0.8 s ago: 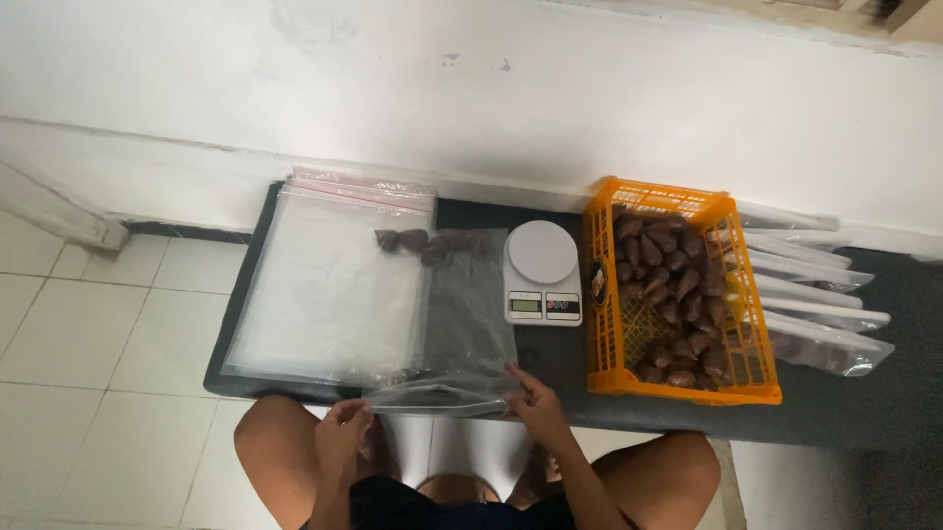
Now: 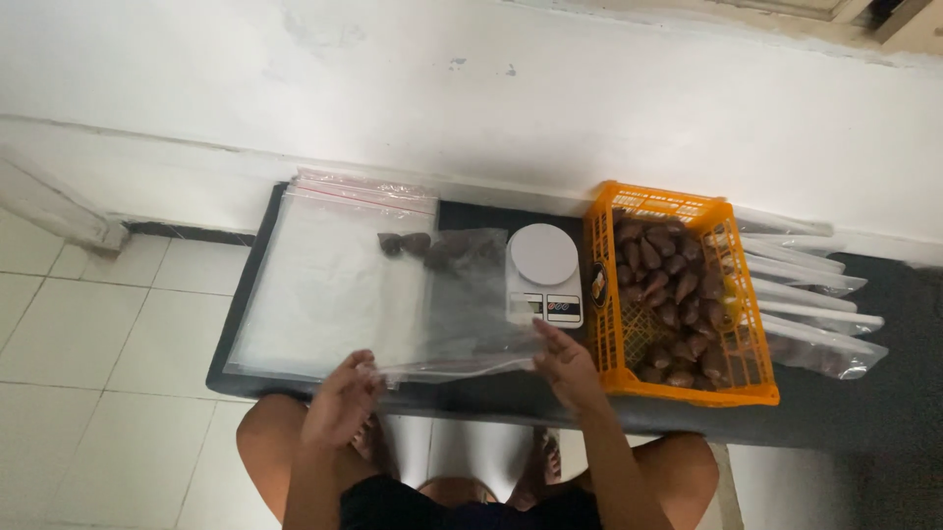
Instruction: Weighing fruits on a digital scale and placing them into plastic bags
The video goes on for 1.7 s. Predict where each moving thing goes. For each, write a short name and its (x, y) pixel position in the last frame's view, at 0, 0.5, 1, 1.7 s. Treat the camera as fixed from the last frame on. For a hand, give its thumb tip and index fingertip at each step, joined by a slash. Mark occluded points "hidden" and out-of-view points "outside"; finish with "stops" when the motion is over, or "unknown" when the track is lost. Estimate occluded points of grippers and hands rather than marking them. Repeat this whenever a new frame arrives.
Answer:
clear zip bag with brown fruits: (460, 309) (447, 310) (413, 214) (409, 285)
left hand: (362, 371)/(365, 358) (340, 261)/(345, 250) (294, 205)/(298, 203) (349, 345)/(343, 333)
right hand: (534, 357)/(533, 323) (584, 267)/(585, 237) (531, 222)/(533, 195) (487, 323)/(490, 308)

